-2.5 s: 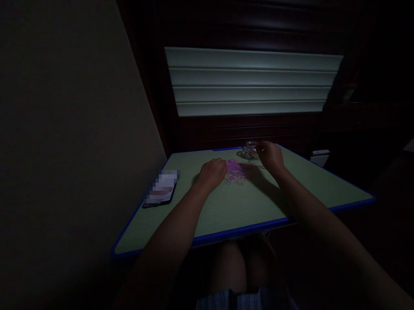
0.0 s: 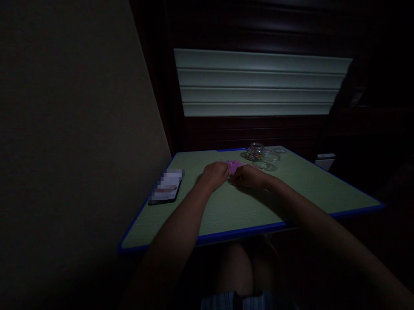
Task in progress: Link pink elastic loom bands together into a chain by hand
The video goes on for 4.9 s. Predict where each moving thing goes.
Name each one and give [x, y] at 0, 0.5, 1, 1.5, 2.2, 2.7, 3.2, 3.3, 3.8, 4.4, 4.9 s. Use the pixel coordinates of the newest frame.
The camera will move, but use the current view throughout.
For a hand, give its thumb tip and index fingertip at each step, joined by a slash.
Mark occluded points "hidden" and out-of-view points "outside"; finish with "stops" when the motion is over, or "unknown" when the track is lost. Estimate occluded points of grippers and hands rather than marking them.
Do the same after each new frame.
pink loom band: [232, 179] [239, 162] [236, 163] stops
left hand: [228, 170]/[227, 172] [228, 164]/[230, 167] [231, 164]/[233, 167] [234, 165]/[234, 170] [231, 162]/[232, 165] [235, 164]/[235, 167] [236, 164]/[235, 167] [236, 164]/[234, 167] [234, 160]/[234, 166] [234, 160]/[236, 167] [232, 160]/[233, 164]
right hand: [235, 183]/[236, 184] [241, 163]/[241, 164] [239, 165]/[238, 166] [238, 167]/[238, 168] [240, 160]/[239, 166] [238, 167]/[238, 170] [238, 167]/[238, 169] [238, 166]/[238, 168] [243, 162]/[238, 161] [241, 164]/[237, 164] [239, 164]/[236, 164]

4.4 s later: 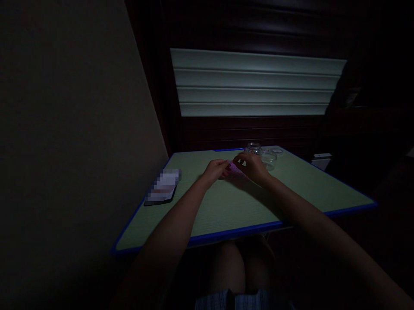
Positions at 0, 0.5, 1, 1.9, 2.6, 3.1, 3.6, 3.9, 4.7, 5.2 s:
pink loom band: [232, 162] [231, 162] [230, 162] [247, 153] [268, 152] hidden hidden hidden hidden hidden
pink loom band: hidden hidden hidden hidden hidden hidden hidden hidden [226, 175] [231, 165]
right hand: [237, 164]/[233, 164] [235, 164]/[233, 164] [234, 162]/[233, 165] [249, 154]/[247, 156] [274, 150]/[274, 153] [261, 151]/[259, 152] [233, 174]/[231, 174] [228, 182]/[228, 182] [229, 178]/[228, 180] [234, 169]/[232, 171]

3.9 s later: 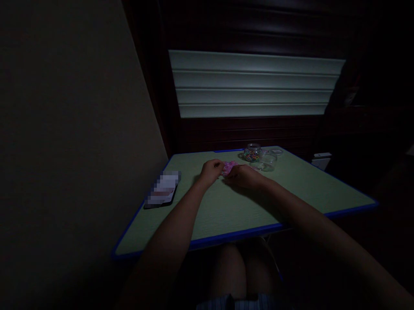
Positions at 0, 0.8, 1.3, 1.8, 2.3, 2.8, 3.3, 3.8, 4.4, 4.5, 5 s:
pink loom band: hidden [226, 176] [231, 166] stops
right hand: [228, 183]/[228, 184] [229, 180]/[229, 181] [234, 170]/[233, 172] [234, 167]/[232, 168] [233, 168]/[231, 169] [232, 168]/[232, 171] [234, 168]/[233, 170] [235, 166]/[233, 167] [237, 165]/[233, 165] [237, 165]/[233, 166] [237, 168]/[233, 168]

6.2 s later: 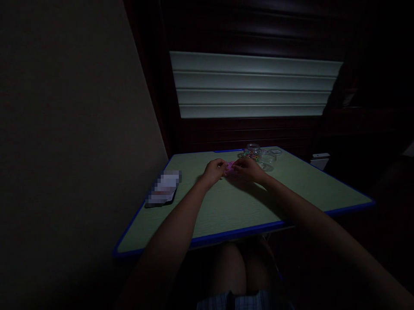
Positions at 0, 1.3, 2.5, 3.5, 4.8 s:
pink loom band: [230, 164] [231, 165] [230, 164] [268, 152] hidden
left hand: [228, 164]/[228, 167] [231, 164]/[230, 170] [229, 164]/[230, 169] [227, 172]/[224, 174] [225, 172]/[223, 175]
right hand: [233, 166]/[232, 169] [237, 167]/[233, 167] [235, 164]/[233, 165] [272, 151]/[270, 152] [241, 181]/[240, 181]

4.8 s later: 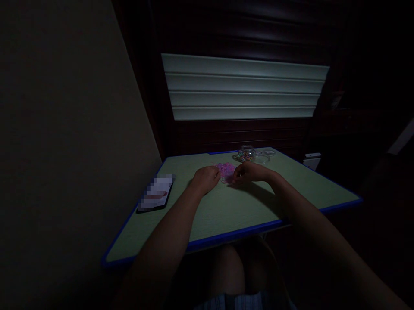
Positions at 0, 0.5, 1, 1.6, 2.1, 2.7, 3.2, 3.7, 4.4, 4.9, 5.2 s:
pink loom band: hidden [229, 180] [231, 167] [228, 168] [227, 167] [227, 169] [226, 166] stops
left hand: [220, 174]/[218, 177] [220, 174]/[218, 177] [221, 174]/[218, 177] [222, 169]/[223, 171] [224, 169]/[226, 170] [227, 172]/[228, 172] [223, 169]/[225, 170] stops
right hand: [236, 183]/[235, 183] [231, 186]/[235, 188] [231, 169]/[233, 172] [230, 169]/[233, 172] [231, 169]/[231, 169] [229, 173]/[229, 173] [230, 167]/[229, 165] [228, 172]/[227, 170] [228, 172]/[227, 170] [229, 170]/[227, 171] [231, 168]/[229, 169]

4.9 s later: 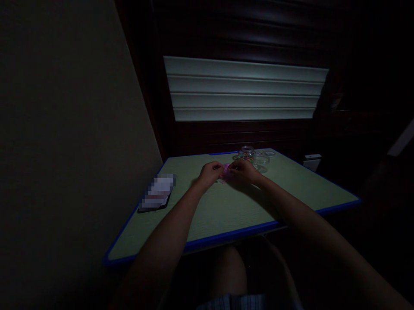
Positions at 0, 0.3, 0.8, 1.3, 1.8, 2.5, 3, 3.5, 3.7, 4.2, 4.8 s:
pink loom band: [226, 168] [226, 166] [227, 164] [226, 166] [227, 166] [230, 163] [227, 164] [226, 166] [226, 167] [244, 150] [264, 145]
right hand: [229, 171]/[228, 172] [231, 169]/[229, 169] [233, 166]/[229, 165] [233, 167]/[229, 167] [233, 168]/[230, 166] [233, 159]/[232, 163] [229, 163]/[231, 169] [228, 167]/[228, 170] [229, 169]/[228, 170] [248, 153]/[245, 153] [269, 147]/[267, 147]

